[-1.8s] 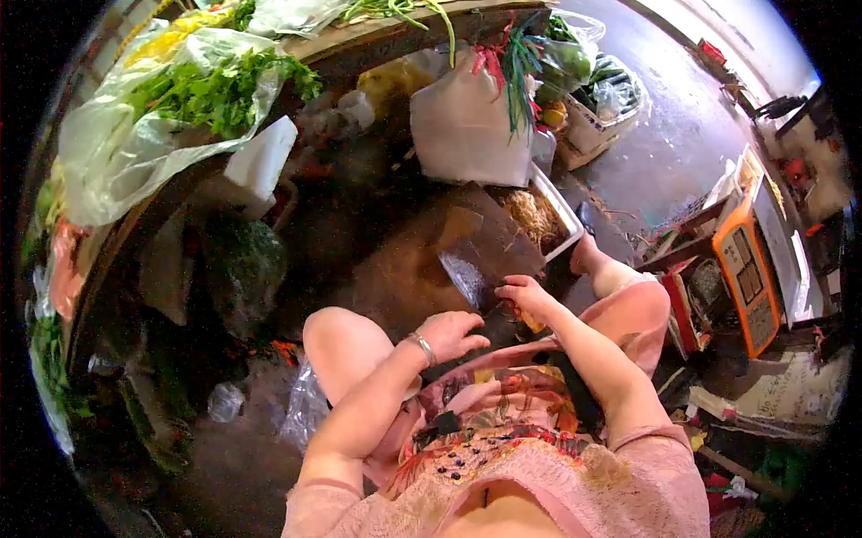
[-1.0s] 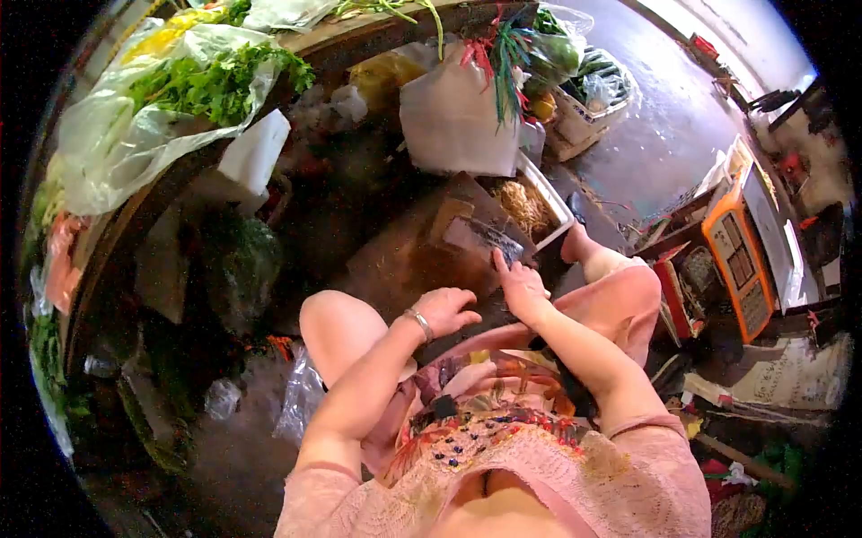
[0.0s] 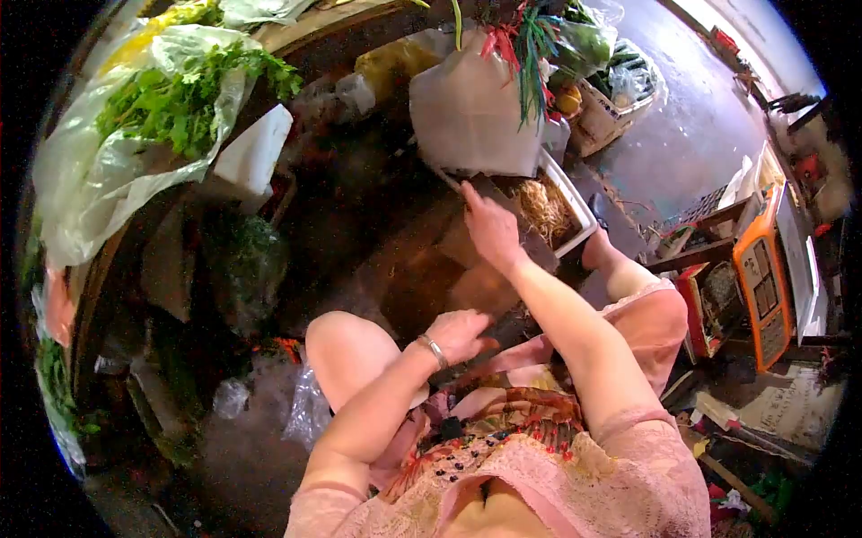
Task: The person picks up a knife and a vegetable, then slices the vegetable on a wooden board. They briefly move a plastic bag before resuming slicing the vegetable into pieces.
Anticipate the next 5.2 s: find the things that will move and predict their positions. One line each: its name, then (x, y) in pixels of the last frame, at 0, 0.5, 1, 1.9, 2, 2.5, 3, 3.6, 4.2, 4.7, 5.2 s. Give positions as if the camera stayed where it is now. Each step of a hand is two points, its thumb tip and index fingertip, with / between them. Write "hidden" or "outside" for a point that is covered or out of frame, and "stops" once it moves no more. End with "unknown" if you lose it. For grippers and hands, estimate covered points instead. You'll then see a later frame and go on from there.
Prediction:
cleaver with wooden handle: (450, 180) (483, 302) (481, 172) (501, 314) (498, 289) (463, 168) (488, 295) (472, 187) (483, 282) (481, 240) (444, 212)
right hand: (473, 216)/(469, 185) (511, 322)/(505, 302) (494, 197)/(497, 198) (514, 318)/(511, 314) (513, 292)/(518, 278) (482, 199)/(483, 176) (524, 323)/(514, 295) (485, 206)/(486, 208) (513, 313)/(503, 280) (501, 251)/(504, 245) (483, 245)/(470, 214)

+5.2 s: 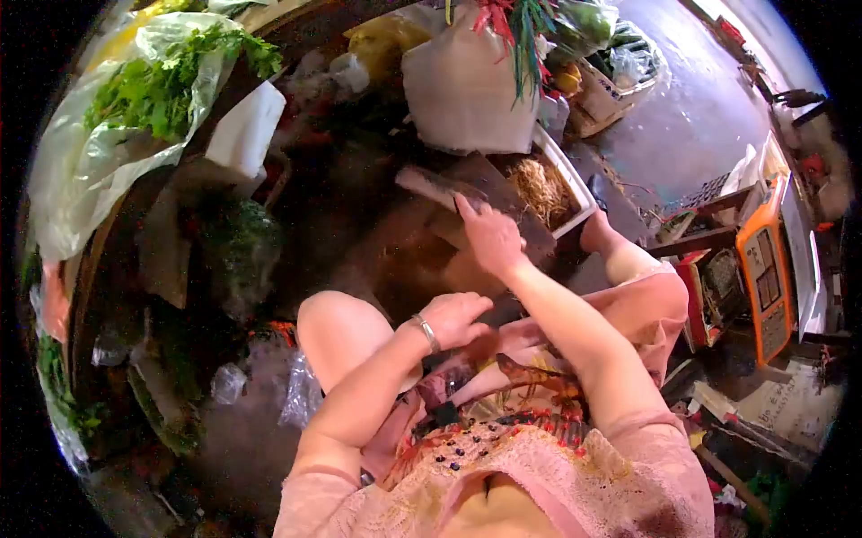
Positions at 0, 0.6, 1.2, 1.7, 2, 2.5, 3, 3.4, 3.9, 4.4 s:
cleaver with wooden handle: (435, 190) (478, 271) (436, 156) (479, 291) (476, 246) (488, 150) (521, 226) (512, 244) stops
brown rectangular whetstone: (451, 226) (451, 226) (451, 226) (451, 226) (451, 226) (451, 226) (451, 226) (446, 227) (445, 225) (492, 182)
left hand: (482, 330)/(489, 307) (484, 348)/(486, 321) (485, 330)/(491, 307) (485, 347)/(486, 319) (484, 348)/(487, 322) (489, 335)/(490, 312) (491, 333)/(492, 310) (485, 325)/(483, 305) (485, 327)/(488, 304) (489, 318)/(486, 297)
right hand: (476, 224)/(462, 192) (498, 289)/(501, 289) (471, 193)/(469, 169) (518, 315)/(508, 289) (500, 256)/(508, 249) (502, 184)/(508, 163) (514, 279)/(512, 251) (472, 228)/(445, 205) (457, 221)/(428, 208) (483, 221)/(488, 162)

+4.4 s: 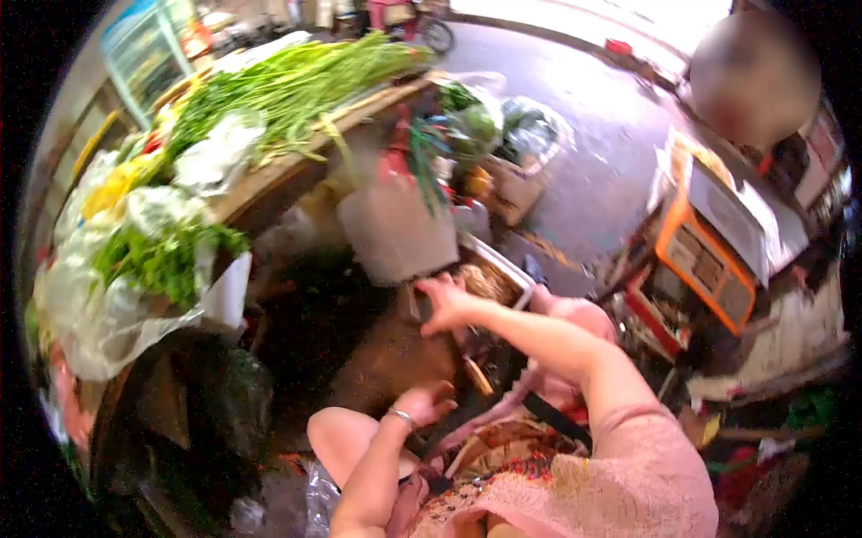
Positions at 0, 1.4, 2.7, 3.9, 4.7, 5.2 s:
left hand: (454, 406)/(449, 390) (287, 465)/(286, 458) (352, 484)/(350, 481) (352, 530)/outside (342, 511)/(327, 502) (318, 501)/(314, 487)
right hand: (427, 332)/(419, 284) (594, 339)/(583, 338) (614, 329)/(610, 320) (491, 359)/(485, 349) (480, 382)/(475, 374) (476, 385)/(470, 378)

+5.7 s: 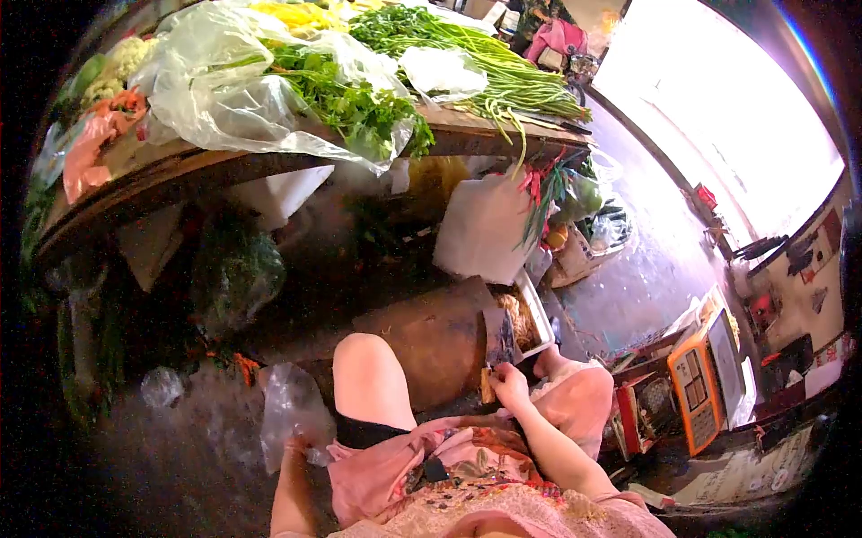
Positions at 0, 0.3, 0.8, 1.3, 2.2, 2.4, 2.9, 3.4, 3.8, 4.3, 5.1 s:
cleaver with wooden handle: (497, 339) (497, 336) (475, 332) (476, 329) (476, 331) (475, 330) (475, 329) (481, 334) (485, 328) (500, 328) (500, 330)
clear plastic bag: (294, 414) (285, 408) (290, 412) (292, 420) (290, 423) (289, 427) (289, 430) (253, 439) (250, 471) (244, 408) (244, 408)
round brownish vegetable: hidden hidden hidden hidden hidden hidden hidden hidden (236, 537) (203, 356) (457, 336)
left hand: (306, 421)/(305, 415) (293, 399)/(287, 394) (297, 388)/(290, 378) (291, 388)/(280, 379) (299, 396)/(287, 389) (301, 399)/(287, 392) (300, 414)/(285, 405) (263, 457)/(243, 441) (247, 532)/(222, 507) (215, 366)/(182, 327) (465, 337)/(448, 314)
right hand: (489, 378)/(499, 368) (480, 378)/(495, 367) (465, 378)/(478, 363) (464, 378)/(478, 365) (465, 379)/(479, 364) (465, 378)/(478, 363) (464, 377)/(478, 363) (469, 378)/(482, 365) (482, 368)/(494, 347) (504, 359)/(507, 347) (509, 359)/(512, 352)

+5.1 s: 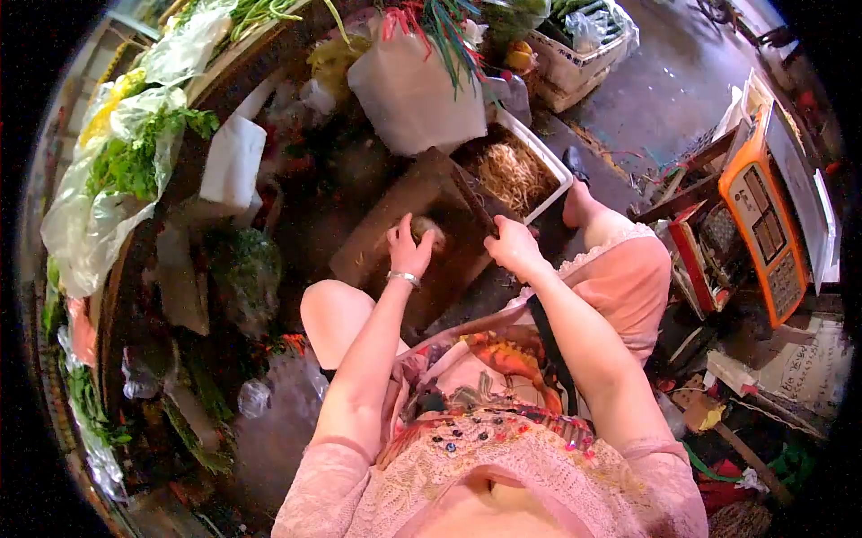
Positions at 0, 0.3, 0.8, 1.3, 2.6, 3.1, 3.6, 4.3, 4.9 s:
cleaver with wooden handle: (474, 203) (456, 226) (445, 238) (443, 234) (441, 225) (450, 242) (438, 226) (449, 243) (436, 221)
right hand: (490, 239)/(496, 225) (480, 256)/(482, 241) (485, 278)/(486, 260) (480, 273)/(481, 258) (475, 256)/(475, 253) (487, 287)/(489, 272) (472, 262)/(475, 258) (490, 285)/(489, 280) (465, 252)/(468, 251)

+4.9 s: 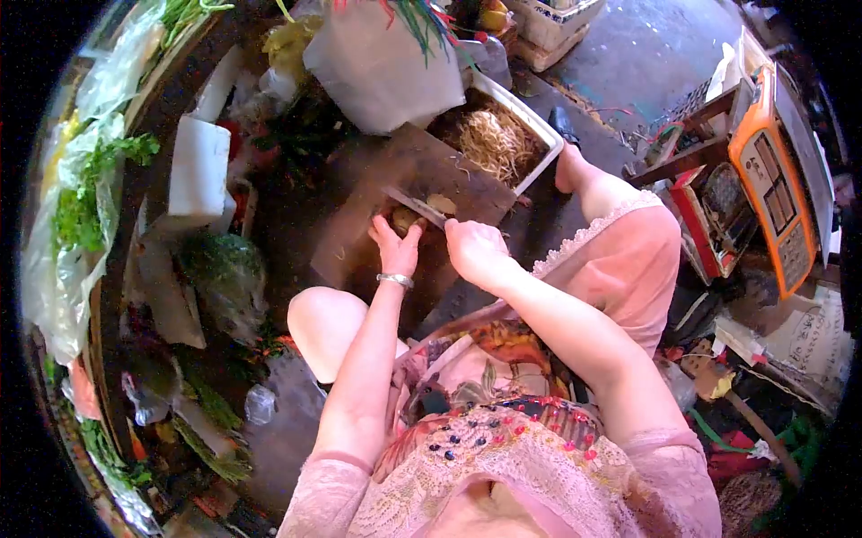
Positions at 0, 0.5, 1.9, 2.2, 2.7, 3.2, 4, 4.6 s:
cleaver with wooden handle: (419, 207) (436, 232) (435, 233) (436, 232) (412, 210) (417, 207) (410, 208) (419, 202)
right hand: (454, 239)/(459, 237) (485, 275)/(484, 271) (482, 281)/(484, 274) (483, 277)/(484, 270) (457, 244)/(457, 240) (450, 237)/(454, 219) (445, 247)/(441, 208) (448, 237)/(449, 194)

